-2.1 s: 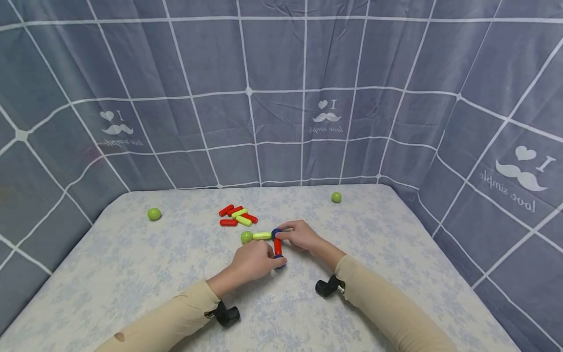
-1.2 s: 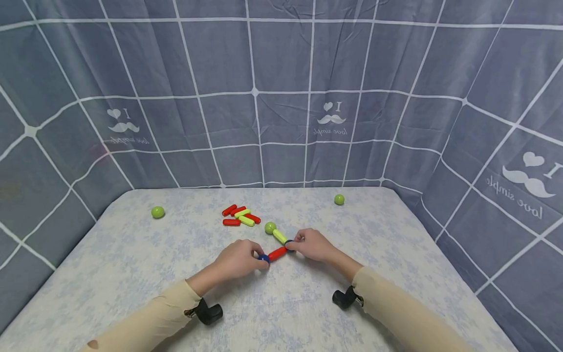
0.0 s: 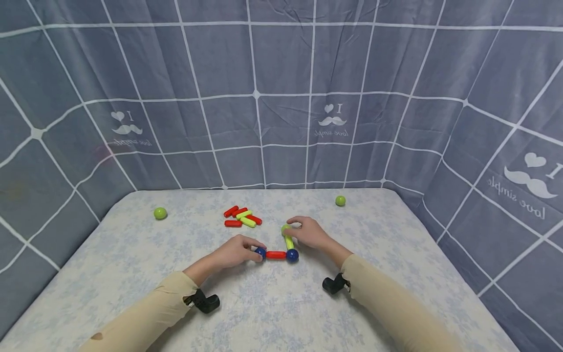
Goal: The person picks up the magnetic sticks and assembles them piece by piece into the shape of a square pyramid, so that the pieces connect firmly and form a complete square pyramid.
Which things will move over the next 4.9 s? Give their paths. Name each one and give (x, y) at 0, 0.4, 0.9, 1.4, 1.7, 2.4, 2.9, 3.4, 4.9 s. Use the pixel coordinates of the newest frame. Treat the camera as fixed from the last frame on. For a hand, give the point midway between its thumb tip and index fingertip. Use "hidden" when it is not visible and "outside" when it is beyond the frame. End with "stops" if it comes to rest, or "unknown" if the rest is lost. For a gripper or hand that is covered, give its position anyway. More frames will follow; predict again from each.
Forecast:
red magnetic stick: (233, 224) (233, 224) (233, 224) (233, 224) (233, 224) (234, 223) (236, 225) (241, 228) (274, 231)
left hand: (262, 254) (261, 256) (261, 253) (241, 230) (233, 223) (231, 223) (232, 224) (237, 229) (271, 232)

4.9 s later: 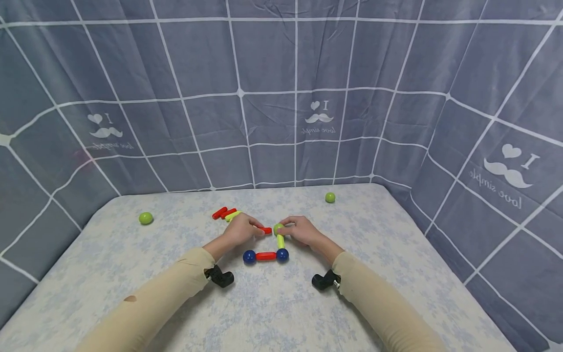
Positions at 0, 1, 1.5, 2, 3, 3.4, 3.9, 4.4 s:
left hand: (261, 232) (239, 222) (207, 217) (177, 212) (135, 216) (136, 218) (136, 219) (142, 221)

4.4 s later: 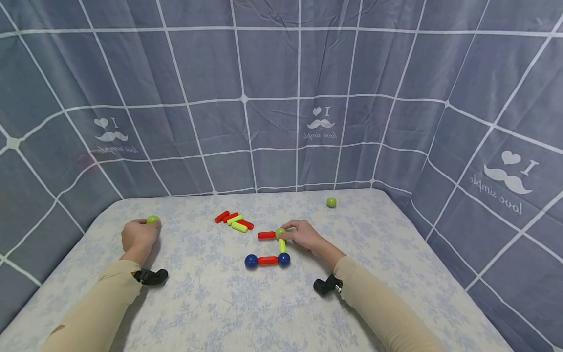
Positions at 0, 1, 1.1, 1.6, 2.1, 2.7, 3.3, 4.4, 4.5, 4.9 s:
green magnetic ball: (153, 221) (184, 220) (188, 221) (209, 225) (230, 228) (246, 235) (251, 236) stops
left hand: (145, 224) (179, 220) (184, 221) (205, 225) (226, 229) (243, 236) (249, 239) (236, 227) stops

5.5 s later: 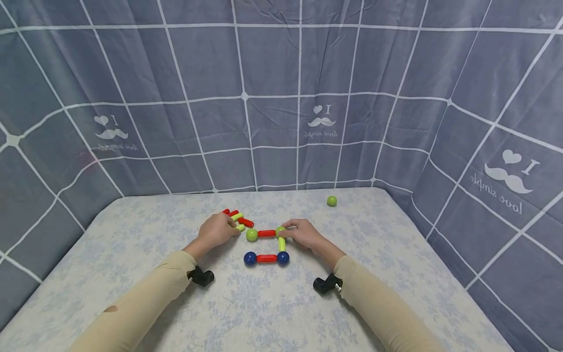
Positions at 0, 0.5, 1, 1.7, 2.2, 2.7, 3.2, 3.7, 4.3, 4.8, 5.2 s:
yellow-green magnetic stick: (239, 228) (236, 235) (239, 243) (244, 244) (248, 244) stops
left hand: (234, 233) (230, 238) (235, 247) (239, 247) (241, 246) (245, 247) (247, 248) (245, 247) (243, 229) (241, 221) (240, 224)

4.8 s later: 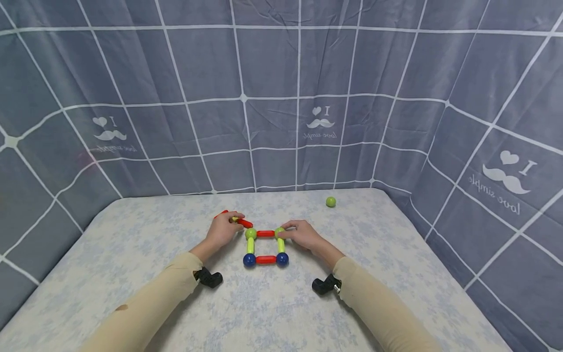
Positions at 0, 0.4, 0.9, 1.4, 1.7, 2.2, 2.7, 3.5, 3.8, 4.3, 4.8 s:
magnetic ball-and-stick assembly: (268, 260) (269, 259) (269, 260) (269, 260) (268, 260) (268, 260) (268, 259) (268, 260) (268, 260) (264, 259) (254, 251)
red magnetic stick: (266, 234) (266, 234) (266, 234) (266, 234) (266, 234) (266, 234) (266, 234) (266, 234) (266, 234) (269, 233) (281, 239)
green magnetic ball: (251, 234) (251, 234) (251, 234) (251, 234) (251, 234) (251, 234) (251, 234) (251, 234) (251, 234) (255, 231) (274, 228)
yellow-green magnetic stick: (251, 246) (251, 246) (251, 246) (251, 246) (251, 246) (251, 246) (251, 246) (251, 246) (251, 244) (252, 241) (262, 233)
red magnetic stick: (245, 223) (245, 224) (243, 226) (241, 224) (243, 225) (247, 235) (253, 243) (248, 249) (249, 249) (245, 242) (249, 227)
left hand: (240, 222) (239, 226) (236, 230) (235, 227) (237, 228) (243, 238) (249, 247) (246, 251) (246, 255) (243, 251) (243, 234)
right hand: (275, 232) (275, 233) (275, 233) (275, 233) (275, 233) (275, 233) (275, 233) (275, 233) (275, 233) (276, 235) (284, 251)

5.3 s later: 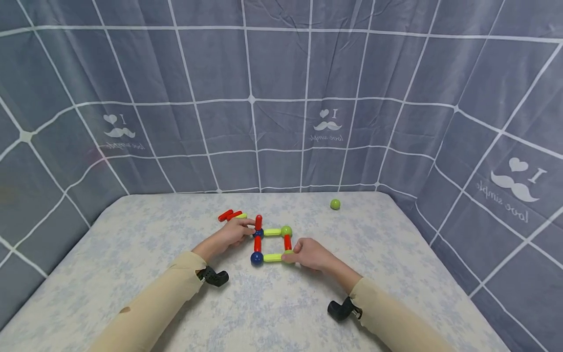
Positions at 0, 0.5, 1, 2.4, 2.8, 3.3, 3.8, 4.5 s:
yellow-green magnetic stick: (242, 217) (242, 217) (240, 218) (240, 220) (240, 221) (241, 227) (250, 236) (257, 245)
left hand: (254, 228) (253, 228) (238, 219) (231, 230) (235, 227) (237, 231) (246, 239) (253, 248)
right hand: (286, 257) (283, 229) stops

